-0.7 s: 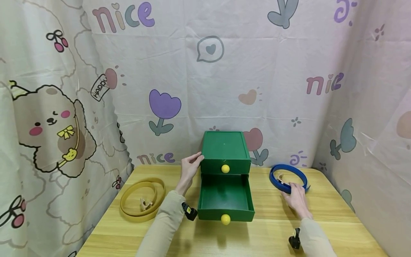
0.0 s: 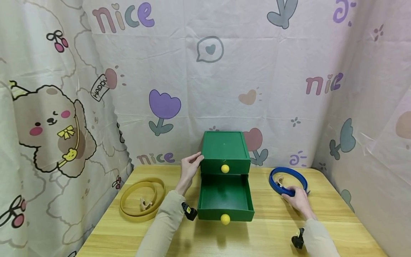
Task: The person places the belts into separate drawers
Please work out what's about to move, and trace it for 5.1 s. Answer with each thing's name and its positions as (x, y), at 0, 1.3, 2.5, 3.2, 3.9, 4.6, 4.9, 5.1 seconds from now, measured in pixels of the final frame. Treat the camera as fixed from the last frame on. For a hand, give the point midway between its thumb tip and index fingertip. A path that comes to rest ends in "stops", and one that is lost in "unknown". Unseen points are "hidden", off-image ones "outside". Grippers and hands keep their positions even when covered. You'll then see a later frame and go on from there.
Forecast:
blue belt with gold buckle: (288, 181) (286, 183) (284, 180) (281, 178) (280, 176) (281, 179) (280, 181) (277, 182)

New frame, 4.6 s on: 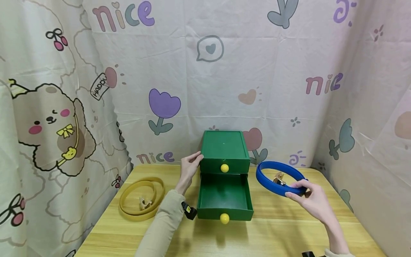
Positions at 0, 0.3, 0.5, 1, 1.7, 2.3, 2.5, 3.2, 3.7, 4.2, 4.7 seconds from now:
blue belt with gold buckle: (281, 178) (279, 180) (276, 182) (267, 186) (255, 189) (243, 192) (240, 192) (231, 191) (227, 190) stops
right hand: (286, 194) (287, 196) (285, 198) (277, 201) (263, 204) (251, 206) (248, 206) (236, 205) (231, 202) (229, 202) (227, 202)

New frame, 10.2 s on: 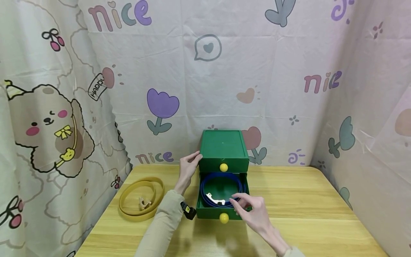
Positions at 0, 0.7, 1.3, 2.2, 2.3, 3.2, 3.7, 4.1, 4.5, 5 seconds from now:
right hand: (227, 204) (220, 217) (221, 223) (220, 224) (220, 224) (219, 222) (220, 221) (220, 220) (220, 217) (219, 216)

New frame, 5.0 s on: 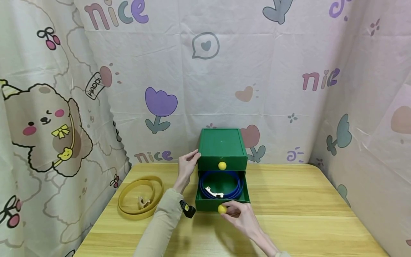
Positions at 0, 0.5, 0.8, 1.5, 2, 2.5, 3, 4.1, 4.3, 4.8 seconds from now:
green drawer with yellow knob: (222, 202) (222, 200) (222, 198) (222, 195) (222, 192) (222, 191) (222, 189) (222, 186) stops
right hand: (217, 214) (218, 211) (217, 210) (217, 205) (217, 203) (217, 201) (217, 199) (218, 195) stops

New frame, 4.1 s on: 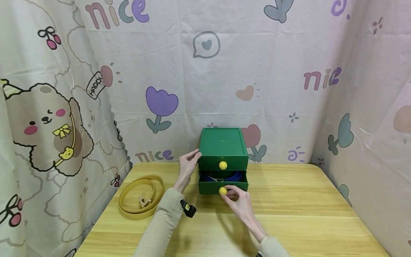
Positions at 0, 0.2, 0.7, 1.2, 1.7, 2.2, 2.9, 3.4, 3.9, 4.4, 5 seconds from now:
green drawer with yellow knob: (223, 186) (223, 185) (223, 185) (223, 183) (223, 182) (223, 181) (223, 180) (223, 179) stops
right hand: (218, 195) (218, 194) (218, 192) (218, 191) (218, 189) (218, 187) (218, 185) (218, 184) stops

